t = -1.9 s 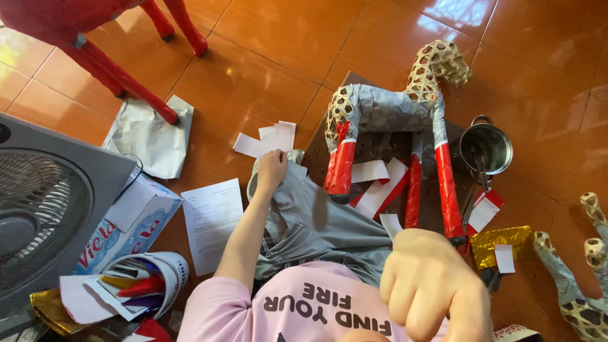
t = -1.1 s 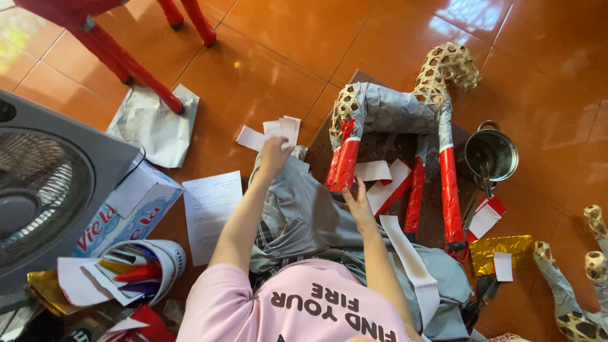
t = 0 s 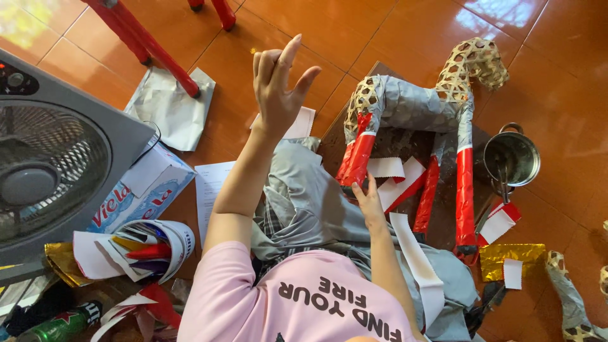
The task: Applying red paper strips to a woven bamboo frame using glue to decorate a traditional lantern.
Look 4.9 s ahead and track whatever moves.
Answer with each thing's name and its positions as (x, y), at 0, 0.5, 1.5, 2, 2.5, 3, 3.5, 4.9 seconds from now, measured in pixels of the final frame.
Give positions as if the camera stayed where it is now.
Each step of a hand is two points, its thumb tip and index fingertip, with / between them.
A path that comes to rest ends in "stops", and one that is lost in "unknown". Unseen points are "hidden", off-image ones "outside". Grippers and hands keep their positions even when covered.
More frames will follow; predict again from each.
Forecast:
left hand: (319, 68)/(298, 38) (338, 55)/(314, 15) (345, 70)/(329, 36) (344, 74)/(327, 40) (346, 74)/(330, 42) (346, 72)/(329, 40) (346, 71)/(329, 39) (328, 144)/(320, 113)

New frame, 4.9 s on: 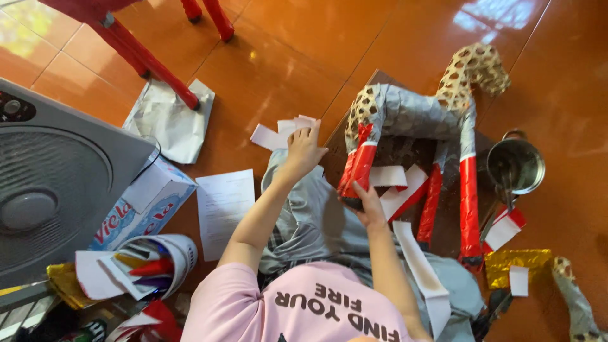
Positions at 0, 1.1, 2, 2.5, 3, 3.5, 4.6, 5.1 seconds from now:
woven bamboo horse frame with red legs: (416, 121) (341, 55) (293, 54) (306, 63) (301, 68) (294, 59) stops
left hand: (326, 151)/(317, 121) (254, 165)/(250, 163) (265, 153)/(260, 129) (275, 150)/(270, 129) (272, 161)/(258, 124) (231, 138)/(251, 124) (355, 218)/(354, 215) (353, 214)/(348, 210)
right hand: (355, 182)/(352, 174) (380, 167)/(354, 139) (335, 164)/(314, 146) (324, 164)/(333, 138) (320, 171)/(332, 141) (332, 178)/(338, 150) (363, 229)/(365, 221) (381, 225)/(389, 214)

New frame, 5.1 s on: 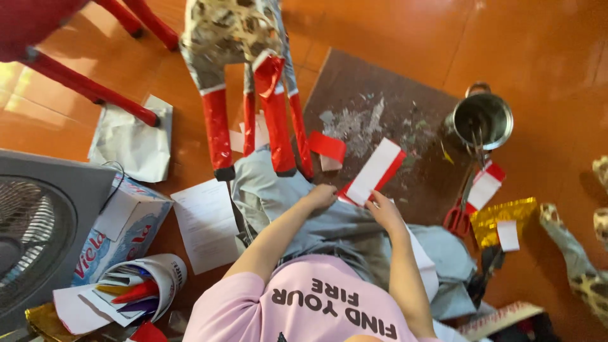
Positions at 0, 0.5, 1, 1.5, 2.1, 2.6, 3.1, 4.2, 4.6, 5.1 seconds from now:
long red-and-white paper strip: (425, 266) (383, 234) (375, 246) (374, 188) (415, 120) (400, 118) (344, 157) (335, 214) (336, 215) (329, 209)
left hand: (339, 197)/(334, 195) (344, 195)/(344, 190) (343, 192)/(345, 184) (333, 171)/(335, 154) (349, 139)/(350, 140) (351, 142)/(352, 143) (341, 153)/(340, 142) (357, 197)/(360, 194) (361, 195)/(357, 193) (357, 191)/(357, 189)
right hand: (367, 202)/(373, 191) (390, 225)/(398, 210) (356, 203)/(355, 190) (398, 175)/(399, 150) (435, 43)/(442, 46) (421, 48)/(431, 50) (373, 121)/(368, 103) (356, 188)/(359, 195) (363, 181)/(360, 188) (379, 177)/(379, 183)

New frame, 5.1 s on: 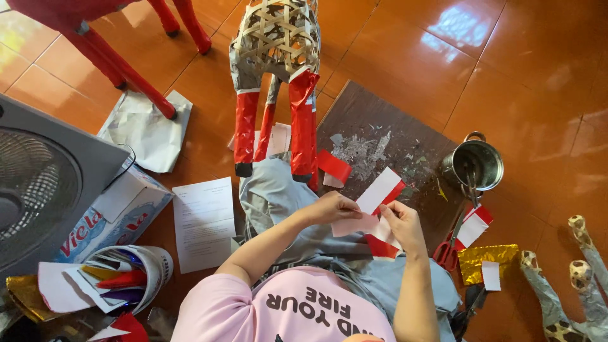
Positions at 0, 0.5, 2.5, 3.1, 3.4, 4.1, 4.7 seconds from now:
long red-and-white paper strip: (354, 225) (356, 225) (334, 236) stops
left hand: (359, 218)/(359, 216) (355, 217)/(359, 219) (342, 218)/(344, 209) stops
right hand: (381, 208)/(380, 214) (363, 223)/(363, 216) outside outside outside/(380, 341) (351, 210)/(401, 168) (349, 221)/(412, 181)

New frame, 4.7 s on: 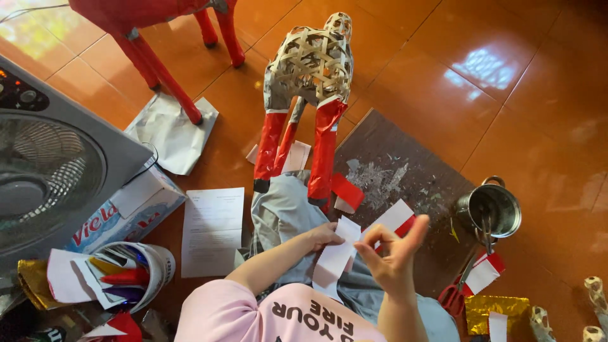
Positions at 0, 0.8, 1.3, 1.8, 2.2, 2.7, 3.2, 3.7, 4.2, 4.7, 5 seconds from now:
long red-and-white paper strip: (334, 256) (335, 258) (347, 245) (370, 225) (401, 216) (406, 218) (369, 215) (368, 214) (370, 217) (372, 216) (377, 210)
thin glue brush: (487, 233) (487, 233) (487, 233) (487, 233) (487, 233) (487, 233) (485, 231) (480, 238) (463, 230) (465, 226) (427, 218)
left hand: (346, 242)/(353, 231) (345, 243)/(352, 230) (357, 231)/(363, 218) (366, 236)/(374, 217) (364, 241)/(373, 227) (363, 241)/(365, 234) (350, 236)/(352, 228) (347, 234)/(347, 227) (348, 233)/(346, 231) (348, 235)/(348, 227) (354, 232)/(357, 229)
right hand: (358, 244)/(425, 212) (372, 248)/(417, 221) (374, 225)/(387, 208) (372, 229)/(369, 240) (403, 212)/(402, 207) (437, 207)/(443, 202) (471, 246)/(481, 245) (482, 256)/(481, 249) (450, 250)/(450, 245) (451, 246)/(445, 243) (417, 247)/(418, 244)

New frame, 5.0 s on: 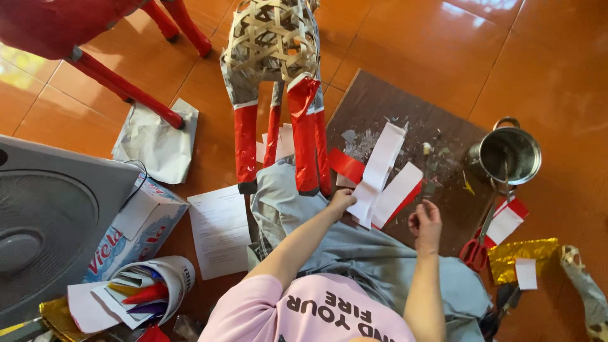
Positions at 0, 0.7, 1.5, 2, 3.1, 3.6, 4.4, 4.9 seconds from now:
long red-and-white paper strip: (377, 174) (382, 173) (379, 170) (376, 167) (379, 177) (384, 181) (383, 180) (388, 187)
thin glue brush: (425, 174) (401, 186) (405, 132) (374, 205) (365, 235) (410, 213) (426, 161) (499, 180)
left hand: (358, 200)/(360, 196) (363, 203)/(364, 198) (358, 209)/(363, 206) (354, 205)/(358, 199) (363, 203)/(370, 200) (361, 210)/(369, 205) (355, 216)/(362, 212) (360, 219)/(367, 214)
right hand: (422, 204)/(423, 201) (402, 212)/(401, 209) (405, 156)/(402, 154) (382, 239)/(379, 225) (377, 264)/(376, 253) (415, 240)/(418, 230) (423, 187)/(423, 178) (511, 203)/(502, 193)

